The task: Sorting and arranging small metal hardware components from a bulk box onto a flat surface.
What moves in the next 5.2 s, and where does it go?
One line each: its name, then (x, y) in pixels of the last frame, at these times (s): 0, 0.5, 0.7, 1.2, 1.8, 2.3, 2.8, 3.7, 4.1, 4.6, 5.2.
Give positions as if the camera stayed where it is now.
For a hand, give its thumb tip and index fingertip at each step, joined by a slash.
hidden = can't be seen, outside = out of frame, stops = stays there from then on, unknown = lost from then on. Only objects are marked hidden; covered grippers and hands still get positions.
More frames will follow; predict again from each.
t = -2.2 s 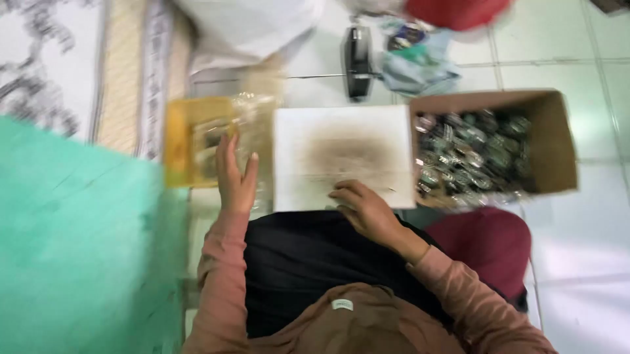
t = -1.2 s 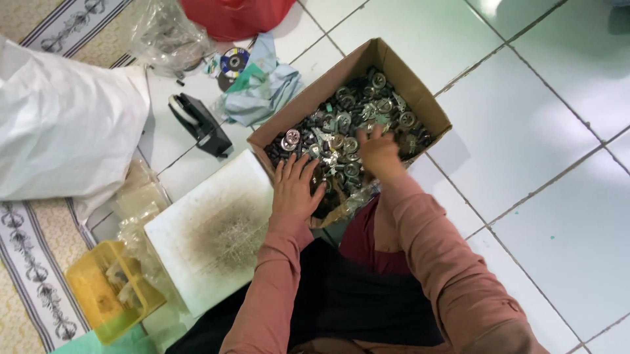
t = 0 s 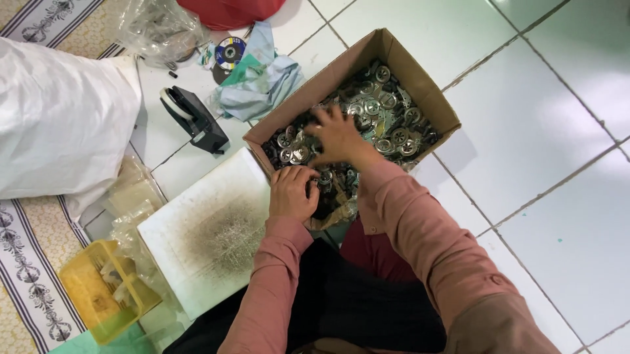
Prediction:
bunch of flat metal plates: hidden hidden hidden hidden hidden hidden hidden (313, 148) (297, 155) (293, 152) (307, 161)
left hand: (313, 182)/(316, 175) (309, 188)/(313, 184) (306, 186)/(313, 182) (303, 183)/(310, 177) (302, 150)/(299, 139) (291, 148)/(297, 139) (292, 149)/(298, 139) (299, 147)/(308, 138) (291, 150)/(294, 139) (290, 151)/(291, 139) (297, 151)/(300, 142)
right hand: (312, 166)/(309, 132) (367, 166)/(366, 154) (377, 136)/(370, 129) (327, 163)/(322, 145) (338, 151)/(344, 135) (345, 149)/(355, 131) (350, 145)/(351, 135) (325, 154)/(324, 150) (324, 134)/(320, 127) (341, 150)/(340, 138) (328, 143)/(325, 136)

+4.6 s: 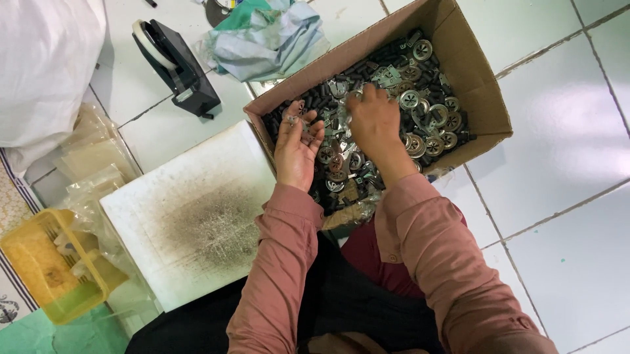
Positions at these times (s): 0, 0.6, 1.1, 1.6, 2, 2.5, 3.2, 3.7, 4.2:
bunch of flat metal plates: (298, 122) (315, 133) (299, 130) (298, 132) (321, 131) (311, 124) stops
left hand: (295, 121)/(296, 104) (303, 120)/(307, 107) (292, 123)/(295, 107) (289, 123)/(289, 107) (302, 118)/(313, 107) (316, 123)/(313, 105) stops
right hand: (356, 119)/(356, 104) (344, 116)/(342, 105) (347, 126)/(347, 115) (346, 133)/(349, 127) (332, 110)/(327, 104) (365, 136)/(365, 97) (355, 168)/(348, 149) (389, 113)/(383, 94) (365, 164)/(369, 158)

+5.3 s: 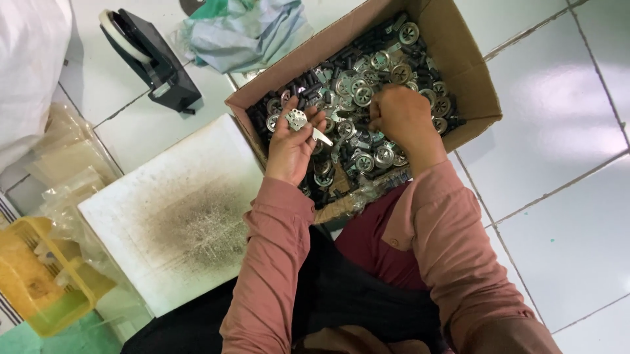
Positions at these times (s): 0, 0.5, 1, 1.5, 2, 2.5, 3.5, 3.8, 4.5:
left hand: (306, 125)/(294, 99) (298, 118)/(300, 104) (308, 123)/(299, 104) (294, 115)/(289, 98) (294, 120)/(286, 98) (295, 117)/(286, 97) stops
right hand: (371, 128)/(378, 113) (357, 92)/(355, 85) (350, 151)/(337, 116) (399, 77)/(398, 65) (356, 113)/(364, 102) (360, 92)/(359, 84) (360, 106)/(362, 93) (374, 94)/(377, 81) (359, 106)/(360, 99)

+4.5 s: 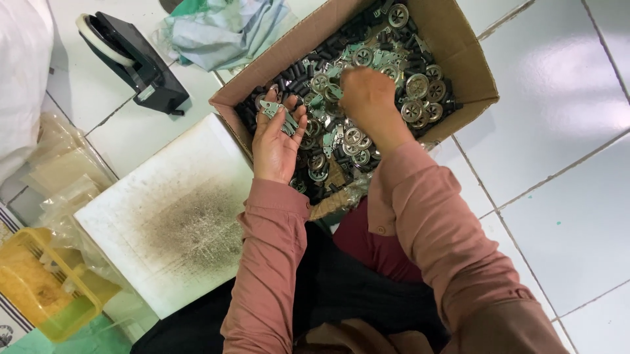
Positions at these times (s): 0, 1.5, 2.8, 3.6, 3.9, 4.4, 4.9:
left hand: (281, 111)/(272, 91) (266, 107)/(276, 91) (263, 106)/(259, 88) (257, 110)/(264, 92) (261, 110)/(269, 95) (271, 105)/(285, 93) (281, 109)/(279, 91)
right hand: (351, 100)/(352, 93) (338, 126)/(339, 116) (312, 117)/(304, 107) (333, 116)/(336, 106) (336, 108)/(339, 108) (388, 99)/(392, 63) (360, 100)/(353, 92)

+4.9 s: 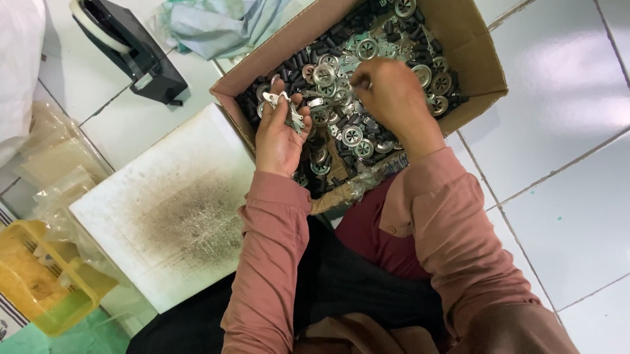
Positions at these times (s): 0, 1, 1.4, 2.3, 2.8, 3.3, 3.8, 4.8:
bunch of flat metal plates: (287, 109) (286, 110) (285, 111) (301, 116) (291, 110) (288, 108) stops
left hand: (282, 100)/(280, 82) (280, 100)/(277, 84) (280, 100)/(277, 84) (283, 101)/(295, 91) (300, 114)/(287, 90) (295, 112)/(281, 87) (288, 109)/(277, 84) (283, 105)/(279, 90)
right hand: (363, 93)/(356, 84) (348, 107)/(348, 92) (359, 101)/(364, 98) (339, 97)/(336, 96) (368, 80)/(350, 71) (348, 139)/(341, 138) (351, 153)/(347, 154) (372, 78)/(350, 50)

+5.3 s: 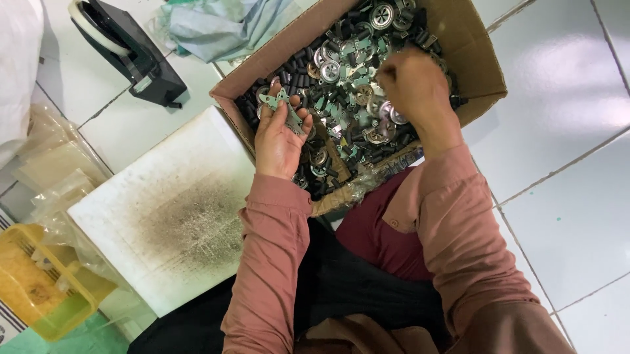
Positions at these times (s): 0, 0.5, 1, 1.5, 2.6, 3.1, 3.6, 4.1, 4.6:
left hand: (281, 104)/(277, 82) (280, 105)/(276, 84) (280, 103)/(275, 82) (283, 104)/(281, 88) (290, 103)/(289, 87) stops
right hand: (387, 79)/(385, 74) (388, 44)/(380, 26) (395, 73)/(388, 52) (397, 47)/(398, 33) (386, 87)/(367, 71) (389, 81)/(373, 41) (423, 58)/(417, 29) (400, 72)/(395, 57) (375, 86)/(356, 75)

